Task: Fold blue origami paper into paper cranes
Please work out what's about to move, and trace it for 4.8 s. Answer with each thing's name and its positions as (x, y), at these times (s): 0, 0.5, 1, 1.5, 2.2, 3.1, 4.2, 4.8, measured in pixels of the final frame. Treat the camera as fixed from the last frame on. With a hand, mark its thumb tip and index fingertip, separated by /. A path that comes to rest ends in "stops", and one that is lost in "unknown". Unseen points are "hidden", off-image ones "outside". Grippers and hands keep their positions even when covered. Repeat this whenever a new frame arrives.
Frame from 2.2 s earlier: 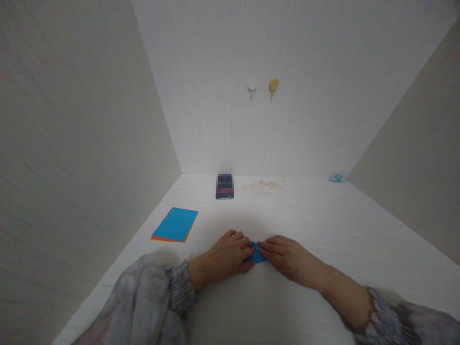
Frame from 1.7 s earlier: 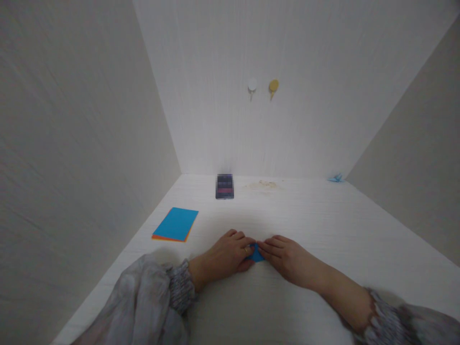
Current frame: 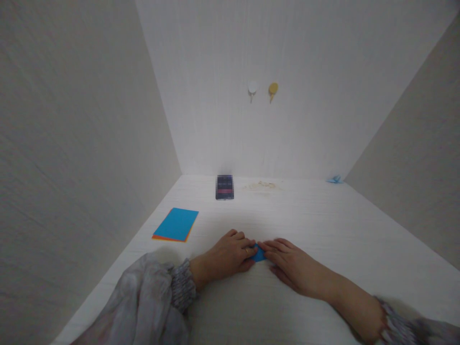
right hand: (273, 269)/(260, 256) (274, 270)/(261, 260) (283, 276)/(268, 261) (292, 274)/(276, 260) (269, 270)/(258, 250) (270, 263)/(260, 253) (268, 265)/(260, 248) (291, 273)/(280, 261)

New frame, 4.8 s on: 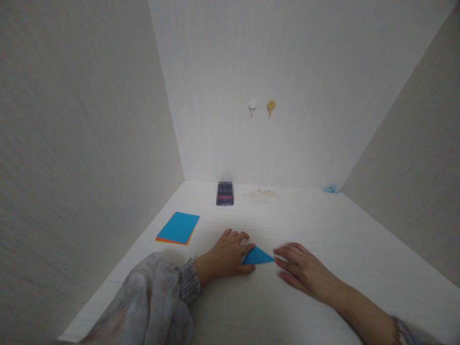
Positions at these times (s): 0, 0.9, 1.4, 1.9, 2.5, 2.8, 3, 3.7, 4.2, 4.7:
folded blue origami paper: (257, 256) (252, 247) (249, 234) (245, 237) (246, 238) (246, 238) (248, 237) (251, 240) (248, 245) (246, 242)
left hand: (254, 271)/(257, 246) (250, 252)/(254, 249) (244, 234)/(246, 230) (243, 230)/(243, 226) (246, 236)/(248, 226) (246, 237)/(248, 225) (248, 239)/(251, 223) (246, 230)/(254, 228) (246, 233)/(244, 225) (243, 235)/(239, 223)
right hand: (283, 274)/(274, 263) (260, 255)/(250, 252) (256, 238)/(248, 236) (248, 243)/(242, 237) (249, 241)/(246, 239) (250, 240)/(245, 238) (253, 241)/(246, 232) (259, 240)/(248, 231) (257, 244)/(245, 235) (256, 238)/(250, 230)

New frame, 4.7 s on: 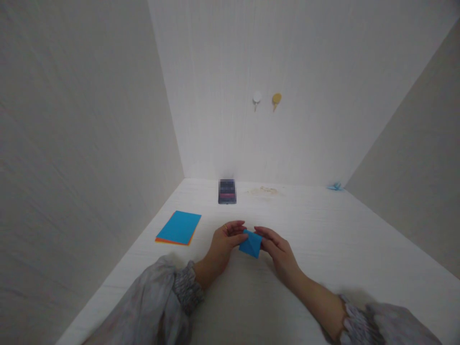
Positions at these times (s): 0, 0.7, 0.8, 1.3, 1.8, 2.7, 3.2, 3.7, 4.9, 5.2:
folded blue origami paper: (251, 243) (249, 249) (248, 250) (251, 251) (253, 250) (255, 255) stops
left hand: (248, 236)/(244, 223) (250, 236)/(246, 225) (250, 234)/(246, 225) (251, 238)/(245, 226) (250, 246)/(245, 229) (250, 257)/(257, 258) (246, 269)/(260, 269) unknown
right hand: (262, 239)/(255, 230) (253, 238)/(250, 244) (253, 239)/(250, 246) (254, 239)/(253, 247) (256, 240)/(255, 249) (259, 247)/(258, 248) (258, 248)/(259, 249) (262, 248)/(258, 244) (263, 258)/(251, 248) (264, 258)/(251, 248)

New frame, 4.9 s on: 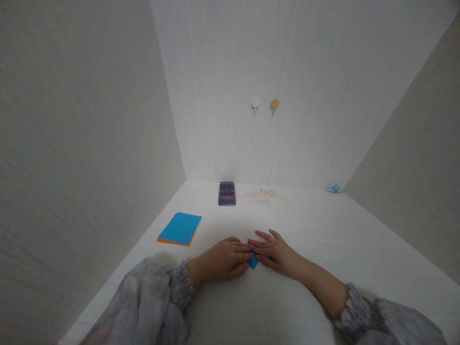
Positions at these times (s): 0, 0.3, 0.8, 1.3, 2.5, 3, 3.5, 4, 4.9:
left hand: (247, 267)/(257, 260) (249, 283)/(256, 261) (248, 290)/(256, 271) (248, 289)/(256, 270) (244, 256)/(252, 253) (250, 267)/(249, 245) (247, 282)/(246, 247) (248, 265)/(246, 250) (247, 258)/(253, 255)
right hand: (258, 259)/(247, 249) (259, 259)/(247, 249) (261, 257)/(249, 247) (263, 266)/(249, 251) (255, 257)/(247, 247) (252, 259)/(247, 248) (256, 257)/(250, 244) (255, 257)/(248, 246) (256, 267)/(252, 265)

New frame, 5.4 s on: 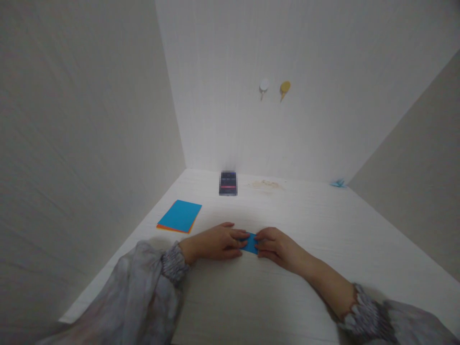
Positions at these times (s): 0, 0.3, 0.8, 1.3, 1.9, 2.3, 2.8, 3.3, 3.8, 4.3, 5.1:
left hand: (240, 256)/(251, 250) (242, 256)/(253, 250) (243, 256)/(253, 251) (244, 255)/(251, 252) (244, 252)/(248, 254) (245, 252)/(245, 253) (244, 248)/(243, 246) (243, 244)/(242, 245) (242, 242)/(240, 244) (238, 241)/(238, 244) (242, 245)/(238, 245)
right hand: (259, 255)/(254, 251) (259, 251)/(252, 250) (260, 251)/(253, 250) (258, 253)/(254, 255) (256, 245)/(255, 248) (254, 241)/(255, 245) stops

